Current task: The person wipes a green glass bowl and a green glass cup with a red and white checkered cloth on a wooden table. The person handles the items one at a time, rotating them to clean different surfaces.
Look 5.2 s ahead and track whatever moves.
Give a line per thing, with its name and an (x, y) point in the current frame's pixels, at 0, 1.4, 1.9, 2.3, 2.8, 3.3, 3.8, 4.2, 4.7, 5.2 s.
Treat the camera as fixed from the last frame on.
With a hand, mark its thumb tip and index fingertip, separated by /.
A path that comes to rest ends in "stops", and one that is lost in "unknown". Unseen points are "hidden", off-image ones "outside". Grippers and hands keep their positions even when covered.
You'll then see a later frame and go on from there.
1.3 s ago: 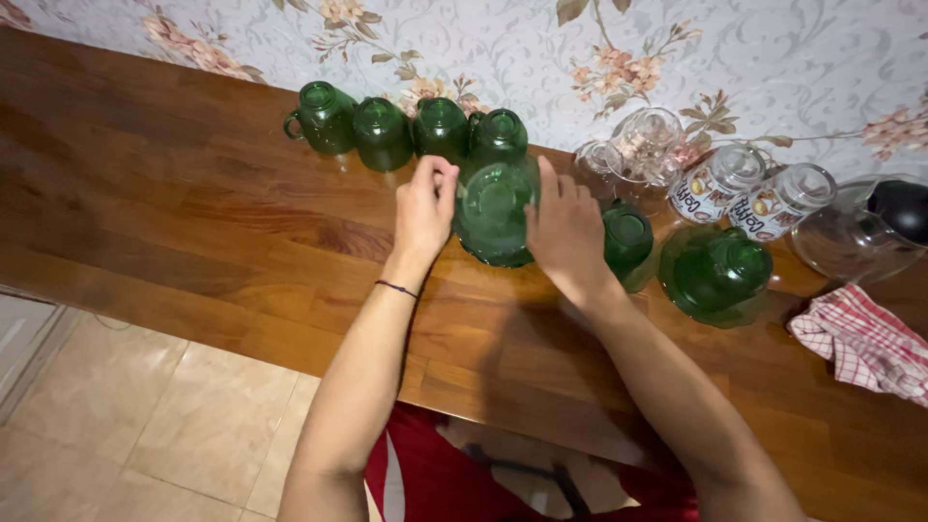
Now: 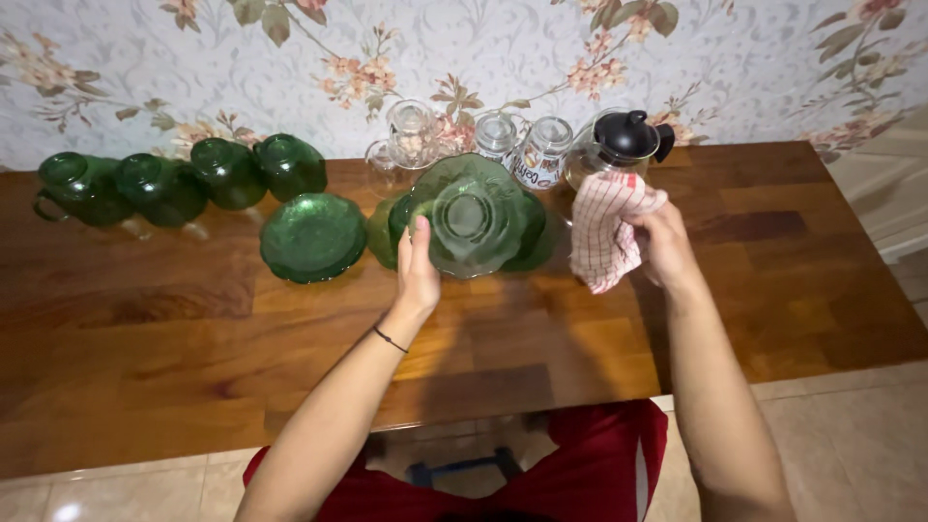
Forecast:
green glass scalloped bowl: (467, 216) (470, 215) (468, 215) (467, 215) (469, 214) (469, 213) (480, 219) (447, 203) (426, 194) (448, 203)
red and white checkered cloth: (609, 228) (599, 282) (598, 267) (587, 277) (600, 286) (609, 287) (558, 196) (459, 259) (446, 248) (478, 196)
left hand: (417, 219)/(436, 198) (423, 217)/(439, 200) (421, 217)/(439, 199) (422, 217)/(439, 198) (424, 217)/(440, 200) (425, 217)/(442, 200) (440, 221)/(450, 201) (402, 217)/(425, 199) (390, 222)/(400, 194) (416, 228)/(410, 195)
right hand: (634, 218)/(620, 191) (616, 248)/(620, 225) (615, 272)/(618, 250) (596, 300)/(602, 269) (607, 293)/(607, 264) (607, 293)/(620, 272) (548, 226)/(542, 197) (484, 305)/(455, 252) (468, 289)/(434, 244) (489, 219)/(463, 190)

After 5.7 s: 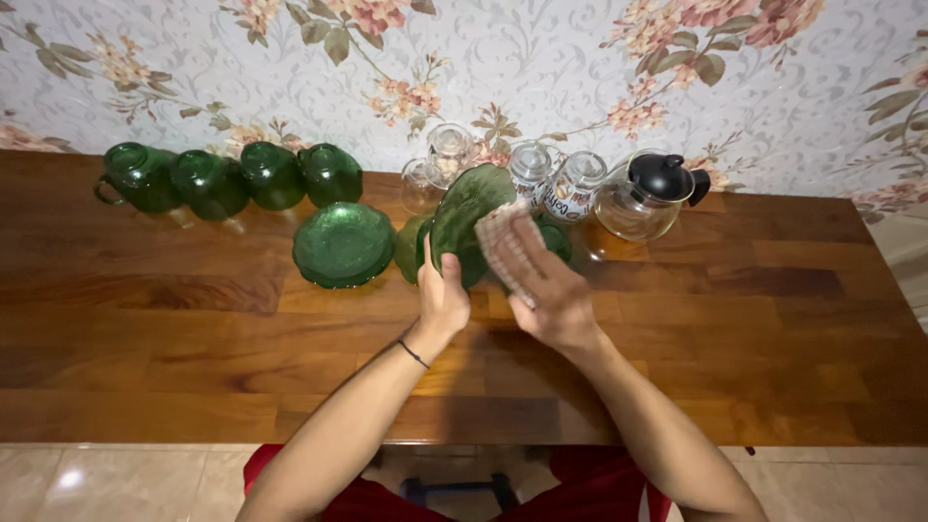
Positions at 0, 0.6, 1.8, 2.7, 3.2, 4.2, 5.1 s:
green glass scalloped bowl: (476, 223) (466, 218) (468, 223) (463, 222) stops
red and white checkered cloth: (508, 251) (493, 252) (482, 265) (477, 275) (477, 276) (477, 273) (484, 269)
left hand: (449, 254)/(447, 218) (440, 256)/(440, 215) (434, 248)/(440, 212) (427, 249)/(433, 211) (424, 258)/(427, 217) stops
right hand: (518, 283)/(499, 241) (508, 280)/(478, 242) (501, 298)/(466, 269) (497, 312)/(469, 275) (500, 317)/(466, 286) (493, 295)/(463, 275) (500, 294)/(475, 270)

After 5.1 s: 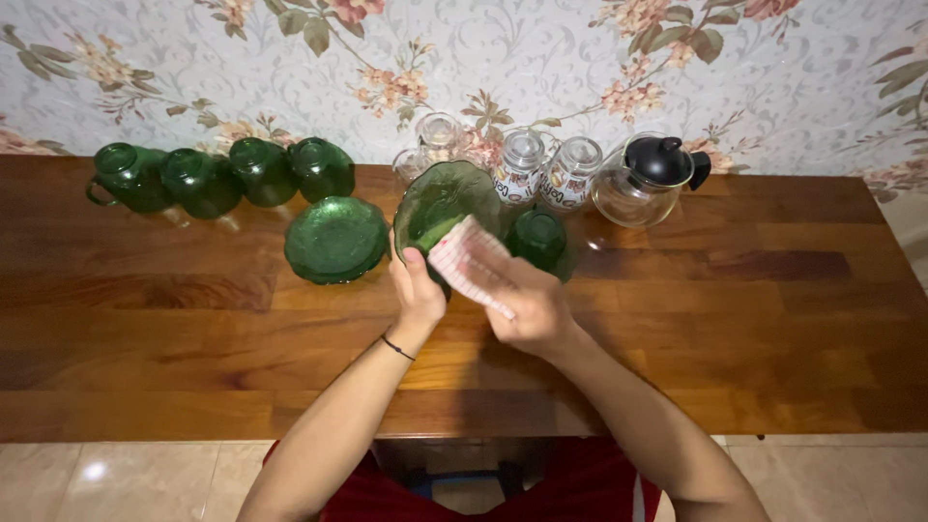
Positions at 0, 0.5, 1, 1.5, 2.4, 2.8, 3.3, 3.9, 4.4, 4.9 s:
green glass scalloped bowl: (448, 219) (491, 245) (508, 250) (458, 221) (494, 248) (504, 247) (511, 255) (484, 231) (490, 245) (457, 214)
red and white checkered cloth: (473, 264) (509, 232) (482, 260) (489, 260) (484, 251) (486, 262) (511, 236) (512, 245) (484, 216) (486, 240)
left hand: (408, 250)/(414, 209) (453, 251)/(450, 227) (454, 259)/(476, 222) (423, 250)/(421, 213) (454, 255)/(466, 221) (464, 261)/(463, 222) (481, 255)/(486, 226) (442, 243)/(448, 209) (443, 244)/(460, 216) (427, 241)/(426, 204)
right hand: (490, 289)/(462, 265) (520, 261)/(502, 222) (492, 294)/(464, 253) (510, 280)/(467, 257) (502, 295)/(481, 261) (507, 296)/(481, 270) (522, 273)/(508, 229) (533, 273)/(505, 244) (502, 246)/(472, 218) (509, 257)/(473, 240)

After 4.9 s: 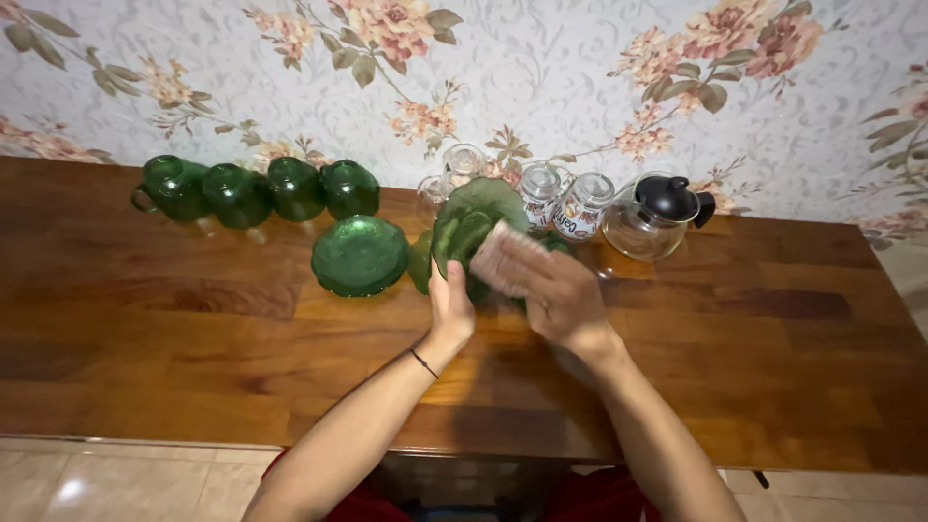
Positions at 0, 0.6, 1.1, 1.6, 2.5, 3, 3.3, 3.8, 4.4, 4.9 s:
green glass scalloped bowl: (480, 236) (486, 238) (468, 227) (468, 232) (508, 261) (545, 256) (545, 260) (546, 258) (568, 245) (495, 244)
red and white checkered cloth: (509, 261) (528, 268) (482, 267) (487, 269) (556, 251) (555, 244) (558, 245) (560, 251) (581, 230) (619, 228)
left hand: (452, 260)/(451, 226) (466, 266)/(458, 232) (450, 258)/(444, 226) (440, 261)/(442, 223) (461, 263)/(476, 242) outside outside outside (526, 252)/(488, 216) (450, 249)/(469, 233)
right hand: (530, 278)/(496, 261) (561, 278)/(524, 252) (501, 305)/(479, 269) (506, 286)/(465, 260) (560, 283)/(560, 237) (574, 266)/(573, 238) (574, 269)/(571, 240) (577, 266)/(577, 238) (576, 266)/(595, 242) (605, 256)/(638, 208)

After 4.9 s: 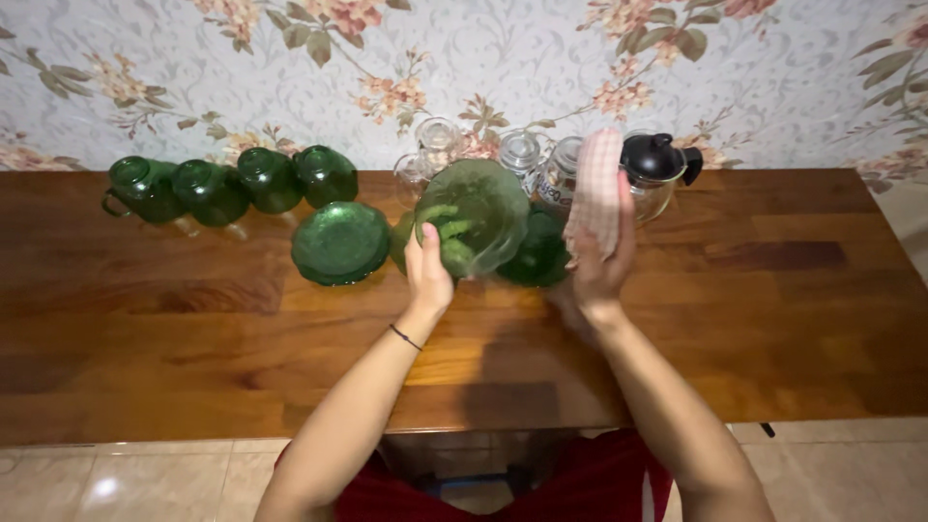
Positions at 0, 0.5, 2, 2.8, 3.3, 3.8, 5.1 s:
green glass scalloped bowl: (473, 218) (463, 206) (510, 241) (466, 214) (506, 254) (497, 237) (476, 223)
red and white checkered cloth: (596, 193) (482, 249) (497, 240) (501, 235) (509, 235) (479, 270) (489, 244)
left hand: (426, 225)/(445, 208) (427, 238)/(433, 203) (479, 245)/(487, 222) (431, 236)/(436, 204) (468, 236)/(476, 220) (451, 259)/(464, 219) (443, 240)/(441, 215)
right hand: (583, 223)/(615, 172) (500, 280)/(470, 247) (506, 282)/(486, 234) (518, 264)/(495, 231) (519, 271)/(504, 225) (495, 290)/(459, 265) (504, 278)/(485, 239)

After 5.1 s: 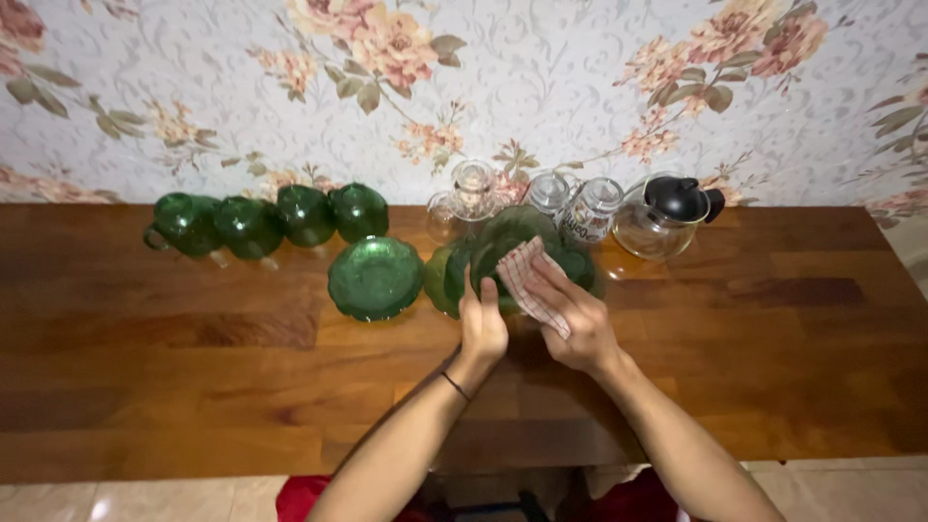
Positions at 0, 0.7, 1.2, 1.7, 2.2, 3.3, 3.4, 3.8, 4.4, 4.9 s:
green glass scalloped bowl: (518, 261) (508, 258) (509, 254) (502, 252) (533, 269) (545, 273) (532, 263) (513, 257) (544, 275) (554, 290)
red and white checkered cloth: (534, 283) (541, 279) (551, 280) (526, 306) (561, 267) (535, 312) (538, 314) (550, 291) (570, 266) (561, 275)
left hand: (488, 279)/(481, 253) (483, 278)/(474, 248) (488, 284)/(477, 251) (476, 282)/(472, 247) (499, 279)/(492, 251) (504, 288)/(509, 253) (493, 295)/(488, 250) (480, 279)/(474, 244) (508, 278)/(512, 256) (517, 285)/(517, 265)
right hand: (549, 314)/(531, 279) (551, 316)/(532, 277) (562, 310)/(543, 276) (547, 337)/(518, 302) (574, 291)/(558, 254) (546, 330)/(524, 309) (548, 333)/(524, 315) (564, 312)/(542, 284) (584, 301)/(569, 260) (576, 308)/(562, 267)

